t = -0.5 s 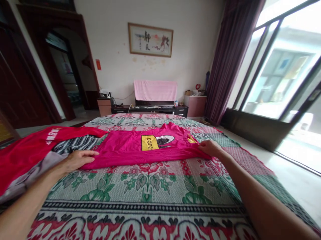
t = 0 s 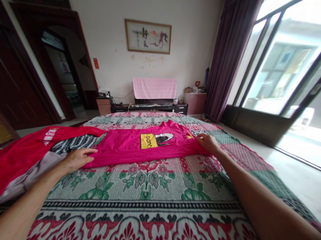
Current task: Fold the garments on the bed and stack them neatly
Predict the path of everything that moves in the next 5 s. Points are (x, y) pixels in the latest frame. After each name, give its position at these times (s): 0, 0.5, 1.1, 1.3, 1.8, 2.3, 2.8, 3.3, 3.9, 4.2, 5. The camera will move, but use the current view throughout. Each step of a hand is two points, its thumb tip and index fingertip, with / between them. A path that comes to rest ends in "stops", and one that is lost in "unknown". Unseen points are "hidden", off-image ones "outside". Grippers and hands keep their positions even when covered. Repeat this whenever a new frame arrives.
right hand: (197, 138)/(197, 138) (199, 140)/(196, 136) (201, 144)/(199, 144) (203, 146)/(199, 144) (200, 143)/(200, 145) (197, 136)/(195, 137) (198, 141)/(196, 140) (194, 141)/(189, 139) (202, 140)/(202, 142) (210, 152)/(207, 150) (208, 147)/(207, 149)

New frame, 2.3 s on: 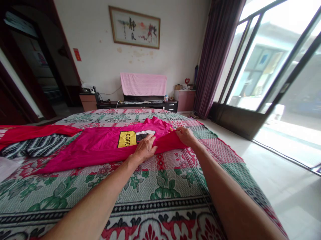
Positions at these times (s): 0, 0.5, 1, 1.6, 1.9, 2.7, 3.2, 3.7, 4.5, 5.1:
left hand: (156, 146)/(157, 138) (155, 146)/(154, 140) (157, 147)/(156, 142) (158, 145)/(158, 139) (164, 153)/(163, 153) (162, 149)/(162, 151) (159, 150)/(157, 144) (160, 150)/(157, 144) (158, 149)/(155, 138) (63, 157)/(58, 157)
right hand: (177, 132)/(176, 133) (178, 137)/(177, 136) (174, 136)/(170, 135) (182, 135)/(183, 137) (188, 147)/(186, 145) (187, 142)/(186, 144) (187, 142)/(186, 143) (173, 136)/(173, 136) (163, 138)/(163, 137) (161, 136)/(159, 135)

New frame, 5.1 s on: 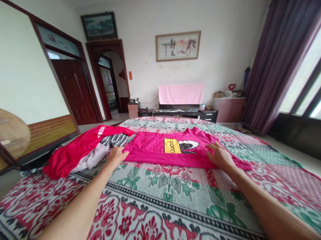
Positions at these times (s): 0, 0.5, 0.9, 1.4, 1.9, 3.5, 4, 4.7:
magenta T-shirt with yellow cartoon print: (169, 147) (169, 148) (169, 148) (169, 148) (168, 147) (168, 159) stops
left hand: (127, 151)/(124, 151) (125, 150)/(123, 152) (127, 156)/(131, 153) (125, 155)/(132, 153) (124, 154)/(132, 151) (131, 155)/(130, 148) (132, 160)/(131, 153) (132, 160)/(131, 153)
right hand: (207, 150)/(205, 148) (200, 155)/(197, 154) (212, 161)/(204, 156) (227, 170)/(209, 159) (221, 162)/(211, 158) (238, 164)/(236, 167) (214, 161)/(207, 158) (209, 160)/(205, 160)

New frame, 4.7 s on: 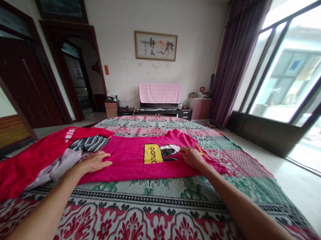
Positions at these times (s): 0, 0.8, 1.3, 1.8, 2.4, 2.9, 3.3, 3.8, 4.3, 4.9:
left hand: (111, 162)/(110, 156) (111, 142)/(111, 139) (116, 138)/(114, 133) (116, 139)/(114, 133) (115, 138)/(114, 133) (104, 150)/(105, 148) (105, 153)/(107, 152) (104, 150)/(106, 150) (104, 154)/(105, 155) (110, 153)/(111, 148)
right hand: (184, 152)/(181, 153) (189, 138)/(188, 135) (181, 133)/(181, 132) (178, 132)/(180, 130) (177, 133)/(179, 130) unknown

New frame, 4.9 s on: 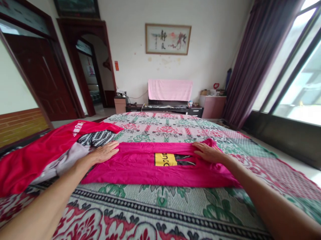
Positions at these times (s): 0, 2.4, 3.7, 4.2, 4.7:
left hand: (118, 150)/(119, 144) (117, 150)/(118, 144) (185, 158)/(189, 158) (186, 155)/(191, 152) (188, 158)/(190, 161)
right hand: (195, 152)/(191, 147) (213, 143)/(212, 145) (200, 158)/(200, 157) (201, 146)/(200, 150) (218, 143)/(217, 147)

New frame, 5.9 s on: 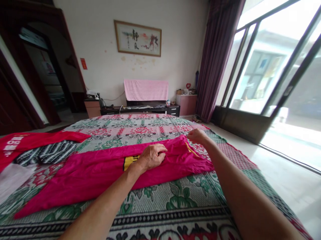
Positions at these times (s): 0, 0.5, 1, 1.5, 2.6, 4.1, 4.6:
magenta T-shirt with yellow cartoon print: (130, 166) (130, 166) (130, 166) (131, 166) (134, 164) hidden (138, 164)
left hand: (164, 154)/(169, 154) (165, 161)/(168, 158) (165, 161)/(169, 157) (149, 152)/(147, 148) (78, 164)/(80, 159) unknown
right hand: (188, 138)/(189, 141) (185, 138)/(183, 137) (187, 142)/(183, 140) (172, 143)/(170, 144) (159, 149)/(158, 144) (159, 149)/(157, 145) (108, 165)/(105, 162)

